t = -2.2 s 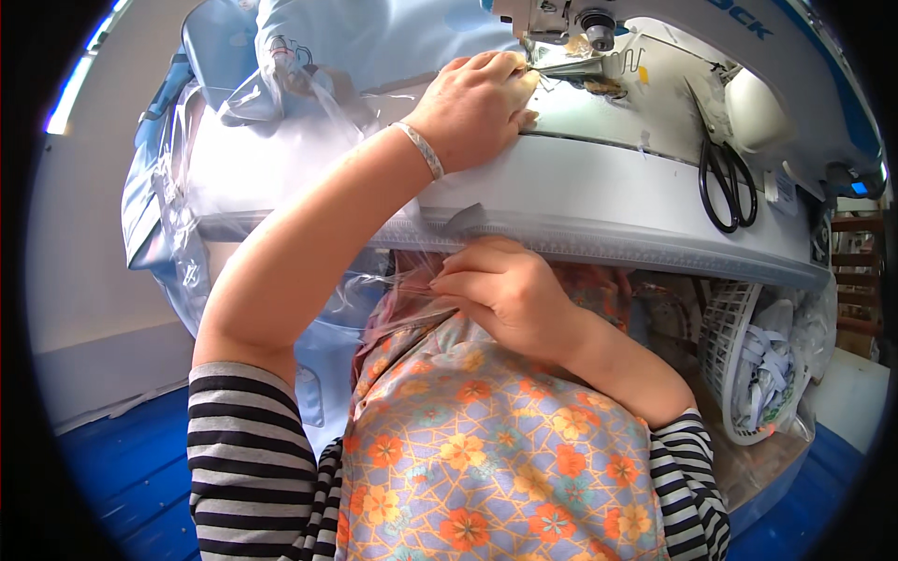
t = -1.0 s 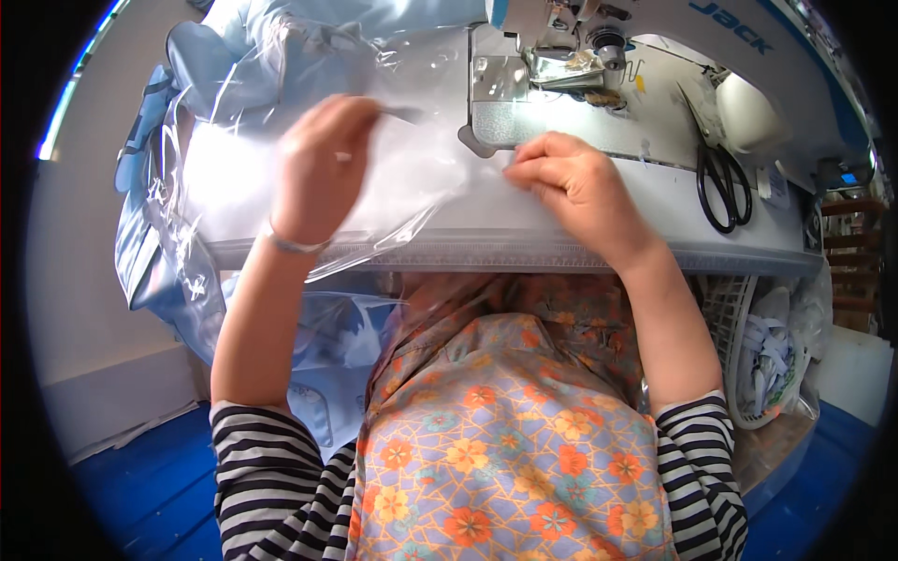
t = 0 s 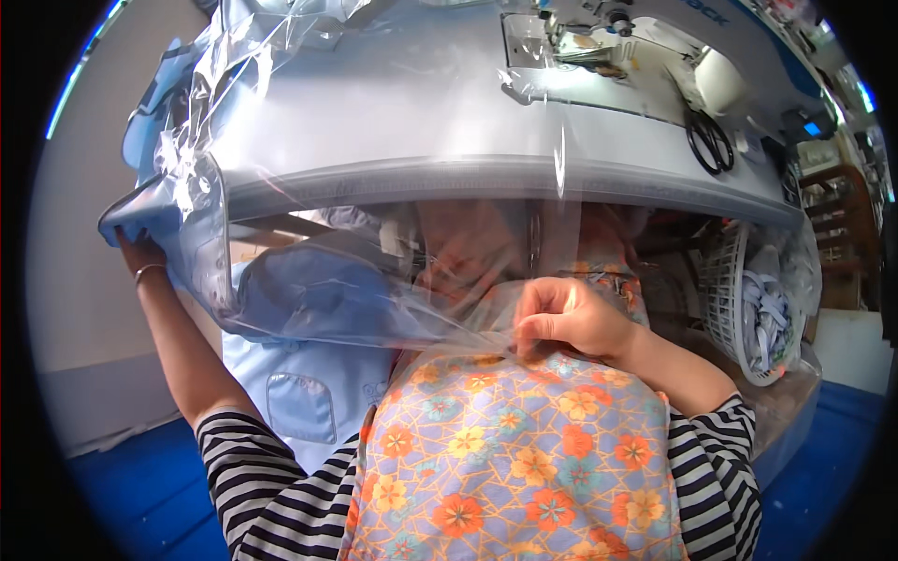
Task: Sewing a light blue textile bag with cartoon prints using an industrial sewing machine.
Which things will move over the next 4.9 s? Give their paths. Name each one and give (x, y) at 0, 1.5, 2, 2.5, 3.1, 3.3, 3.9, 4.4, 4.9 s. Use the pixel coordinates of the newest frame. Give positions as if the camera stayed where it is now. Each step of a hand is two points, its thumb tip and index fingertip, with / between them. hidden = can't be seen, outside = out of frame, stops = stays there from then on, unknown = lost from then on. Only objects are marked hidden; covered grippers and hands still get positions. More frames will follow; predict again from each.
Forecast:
light blue cartoon-print bag with clear plastic panel: (232, 210) (240, 185) (251, 182) (280, 162) (306, 134) (314, 134) (315, 136) (332, 119) (348, 113)
left hand: (117, 221)/(139, 209) (85, 224)/(81, 232) (90, 170)/(81, 191) (93, 118)/(87, 135) (546, 174)/(565, 130) (539, 159)/(560, 119) (546, 118)/(560, 98) (545, 88)/(552, 75) (543, 84)/(548, 68)
right hand: (521, 328)/(529, 328) (546, 243)/(533, 239) (564, 207)/(542, 216) (493, 249)/(492, 246) (498, 266)/(483, 251) (509, 254)/(485, 251) (499, 269)/(475, 265) (514, 235)/(493, 220) (559, 198)/(562, 150)

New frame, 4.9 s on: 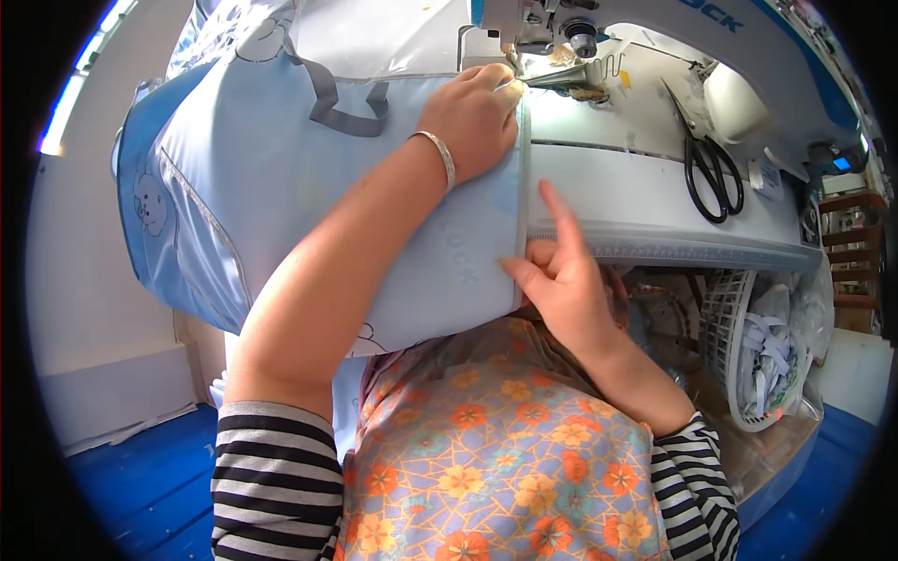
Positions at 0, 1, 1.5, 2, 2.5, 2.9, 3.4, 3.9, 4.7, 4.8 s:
light blue cartoon-print bag with clear plastic panel: (288, 175) (296, 166) (299, 171) (301, 178) (305, 173) (278, 189) (271, 208) (272, 213) (277, 209) (278, 209)
black scissors: (704, 154) (704, 154) (705, 168) (534, 153) (490, 122) (575, 197) (581, 227) stops
left hand: (509, 112)/(517, 91) (515, 116)/(505, 79) (485, 87)/(502, 62) (467, 86)/(478, 59) (487, 96)/(489, 62) (447, 152)/(464, 137) (444, 189)/(464, 165) (447, 187)/(467, 161) unknown
right hand: (513, 258)/(524, 197) (603, 78)/(612, 60) (705, 189)/(714, 142) (561, 109)/(515, 151) (515, 85)/(483, 118) (562, 206)/(569, 169) (597, 257)/(580, 192) stops

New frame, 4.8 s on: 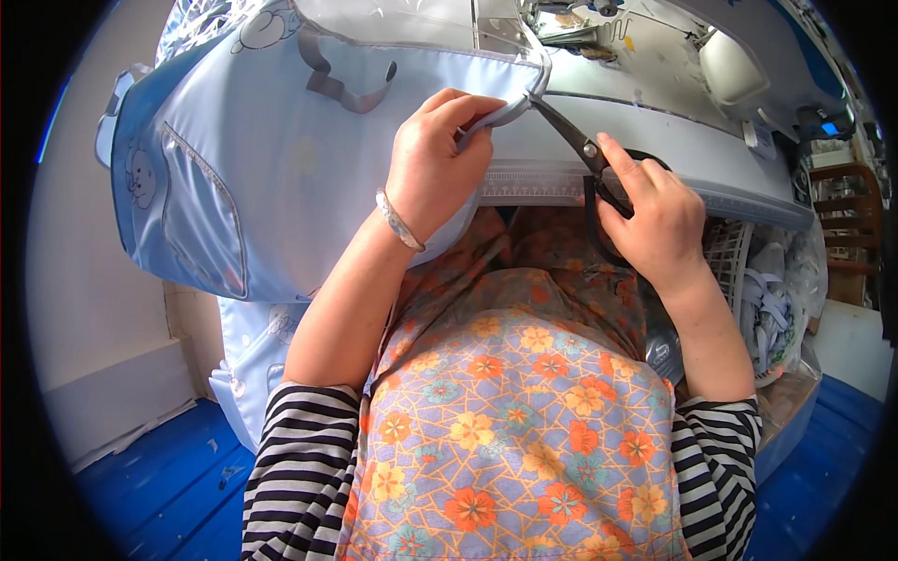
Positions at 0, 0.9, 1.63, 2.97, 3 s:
light blue cartoon-print bag with clear plastic panel: (295, 157) (285, 154) (286, 161) (260, 103) (258, 99)
black scissors: (602, 165) (575, 106) (672, 129) (686, 75) (686, 75)
left hand: (478, 132)/(497, 108) (467, 96)/(494, 62) (455, 116)/(476, 74) unknown
right hand: (612, 199)/(603, 138) (562, 139)/(579, 72) (653, 148)/(677, 106) (473, 219)/(435, 208) (452, 216)/(415, 207)

